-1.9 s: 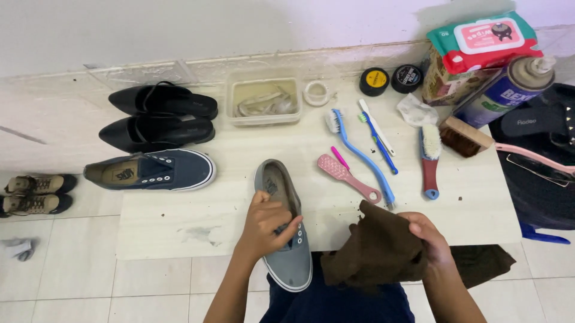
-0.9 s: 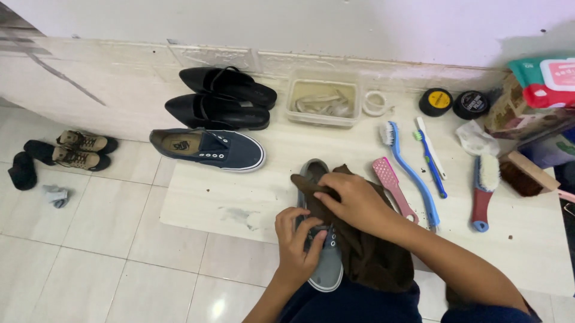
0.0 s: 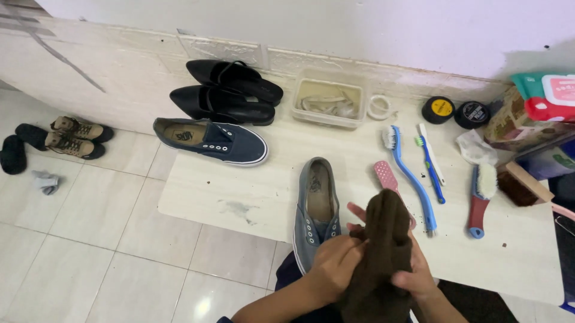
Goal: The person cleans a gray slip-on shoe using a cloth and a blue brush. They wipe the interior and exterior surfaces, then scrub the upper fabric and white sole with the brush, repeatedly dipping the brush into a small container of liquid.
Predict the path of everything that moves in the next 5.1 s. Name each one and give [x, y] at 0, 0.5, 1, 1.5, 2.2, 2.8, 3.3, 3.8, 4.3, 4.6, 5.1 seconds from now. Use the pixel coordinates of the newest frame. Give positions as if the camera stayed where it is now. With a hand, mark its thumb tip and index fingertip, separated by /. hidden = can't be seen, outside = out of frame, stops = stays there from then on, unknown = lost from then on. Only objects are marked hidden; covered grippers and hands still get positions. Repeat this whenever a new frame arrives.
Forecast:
gray canvas shoe: [317, 218] [322, 225] [322, 217] [322, 218] [317, 235] [315, 241] [315, 243] [317, 264] [326, 260] [299, 261] [353, 238]
dark brown cloth: [381, 256] [371, 242] [369, 229] [378, 230] [378, 219] [393, 250] [373, 243] [366, 256] [380, 306] [345, 290] [395, 275]
left hand: [369, 251]/[370, 244] [326, 226]/[321, 213] [323, 218]/[314, 226] [322, 217]/[313, 227] [279, 201]/[305, 177] [278, 209]/[316, 190] [285, 208]/[320, 194] outside/[291, 250] [289, 305]/[295, 236] [265, 237]/[295, 227] [335, 248]/[348, 218]
right hand: [396, 279]/[377, 203] [330, 203]/[326, 194] [317, 196]/[306, 180] [330, 197]/[315, 177] [327, 214]/[314, 204] [350, 278]/[326, 265] [346, 266]/[340, 275] [371, 289]/[343, 241] [347, 276]/[315, 249] [332, 307]/[302, 275] [350, 246]/[347, 245]

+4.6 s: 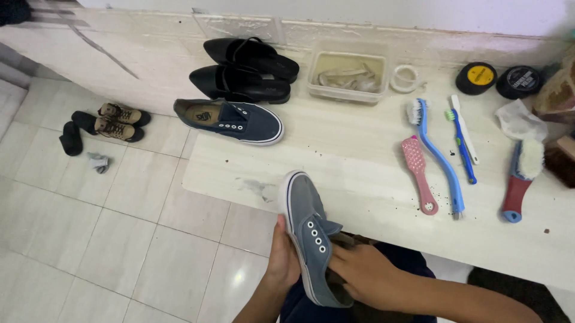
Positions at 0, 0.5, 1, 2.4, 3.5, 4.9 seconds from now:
gray canvas shoe: [312, 239] [364, 216] [365, 200] [417, 170] [399, 141] [363, 133]
dark brown cloth: [359, 269] [415, 258] [444, 277] [407, 207] stops
long light-blue brush: [439, 157] [439, 157] [439, 157] [439, 157] [439, 157] [451, 133]
left hand: [278, 215]/[310, 206] [345, 227]/[363, 198] [334, 190]/[376, 167] [410, 108]/[462, 138] [372, 89]/[417, 108] [343, 85]/[370, 89]
right hand: [345, 285]/[314, 252] [366, 226]/[362, 225] [399, 261]/[390, 257] [446, 141]/[452, 140] [461, 92]/[454, 89] [452, 132]/[442, 126]

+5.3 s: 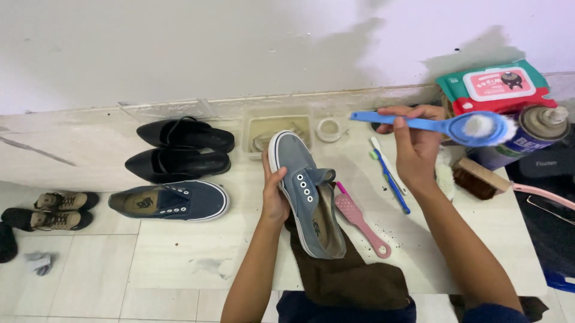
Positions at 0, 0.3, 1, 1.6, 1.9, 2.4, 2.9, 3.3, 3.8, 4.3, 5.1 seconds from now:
gray canvas shoe: [306, 195] [307, 199] [313, 209] [323, 188] [319, 179] [320, 182] [326, 193] [322, 195] [322, 195] [317, 189] [327, 173]
long light-blue brush: [429, 125] [369, 118] [367, 118] [414, 250] [363, 254] [358, 255] [365, 247] [432, 139] [357, 111] [455, 181] [380, 248]
left hand: [284, 166]/[268, 145] [317, 188]/[277, 142] [314, 184]/[306, 180] [328, 175]/[316, 129] [327, 158]/[304, 124] [334, 156]/[331, 133] [338, 174]/[322, 168] [329, 171]/[312, 166] [326, 173]/[307, 173] [328, 167]/[309, 164] [330, 131]/[326, 121]
right hand: [400, 117]/[413, 117] [351, 117]/[356, 112] [352, 122]/[352, 119] [389, 245]/[385, 240] [348, 248]/[357, 249] [332, 239]/[336, 230] [344, 236]/[355, 232] [378, 132]/[381, 130] [341, 130]/[348, 133] [396, 183]/[398, 176] [345, 230]/[352, 226]

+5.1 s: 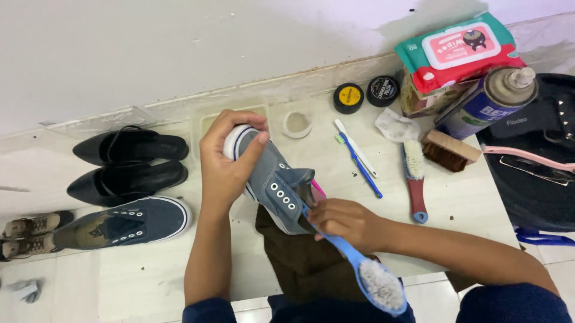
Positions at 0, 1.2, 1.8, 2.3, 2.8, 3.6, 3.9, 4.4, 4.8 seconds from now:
gray canvas shoe: [272, 181] [274, 178] [283, 181] [278, 181] [261, 175] [259, 194] [256, 191] [251, 182] [258, 186]
long light-blue brush: [346, 249] [349, 225] [363, 227] [348, 225] [319, 109] [347, 240] [335, 205] [320, 203] [337, 208]
left hand: [268, 132]/[262, 121] [260, 126]/[265, 127] [267, 136]/[273, 134] [254, 134]/[259, 138] [250, 146]/[258, 137] [245, 177]/[264, 169] [211, 179]/[252, 169] [207, 170]/[246, 159] [213, 180]/[251, 168]
right hand: [306, 236]/[314, 229] [307, 226]/[314, 222] [319, 223]/[323, 222] [324, 226]/[331, 229] [297, 119]/[303, 117] [298, 229]/[306, 228] [293, 218]/[303, 213] [293, 216]/[301, 209] [294, 210]/[294, 203]

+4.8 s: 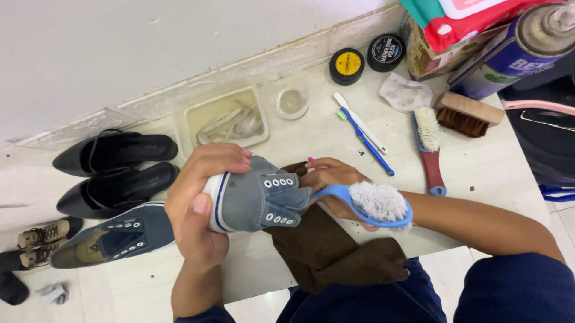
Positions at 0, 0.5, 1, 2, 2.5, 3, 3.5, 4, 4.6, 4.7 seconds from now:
gray canvas shoe: [257, 196] [266, 198] [262, 194] [262, 220] [268, 223] [261, 235] stops
long light-blue brush: [348, 195] [328, 180] [330, 185] [340, 217] [336, 186] [397, 98] [340, 86] [345, 187] [340, 196] [337, 189]
left hand: [201, 200]/[246, 172] [211, 204]/[256, 184] [206, 198]/[250, 177] [247, 266]/[257, 220] [226, 258]/[250, 215] [202, 278]/[243, 219] [199, 280]/[238, 225] [195, 282]/[243, 227] [205, 286]/[242, 232] [206, 284]/[242, 233]
right hand: [301, 201]/[299, 194] [314, 190]/[311, 192] [315, 193]/[308, 192] [311, 207]/[312, 208] [302, 215]/[303, 212] [324, 126]/[317, 120] [296, 101]/[289, 97] [303, 222]/[300, 216] [300, 226]/[299, 224] [301, 208]/[302, 204]

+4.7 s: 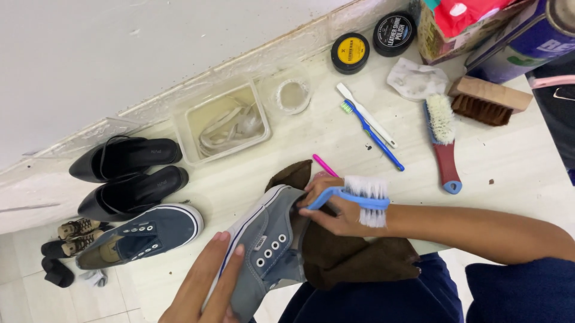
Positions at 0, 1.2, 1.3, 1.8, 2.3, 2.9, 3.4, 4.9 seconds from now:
long light-blue brush: [340, 192] [339, 188] [334, 209] [342, 220] [366, 73] [415, 121] [330, 221] [332, 198]
left hand: [206, 299]/[239, 248] [210, 303]/[241, 248] [219, 304]/[242, 248] [220, 306]/[242, 249] [215, 311]/[243, 254] [225, 311]/[248, 253] [225, 306]/[247, 250] [210, 288]/[241, 241]
right hand: [302, 213]/[304, 208] [305, 210]/[305, 203] [299, 227]/[308, 225] [301, 223]/[309, 220] [306, 97]/[305, 88] [330, 167]/[332, 163] [302, 228]/[307, 214] [335, 220]/[309, 190]

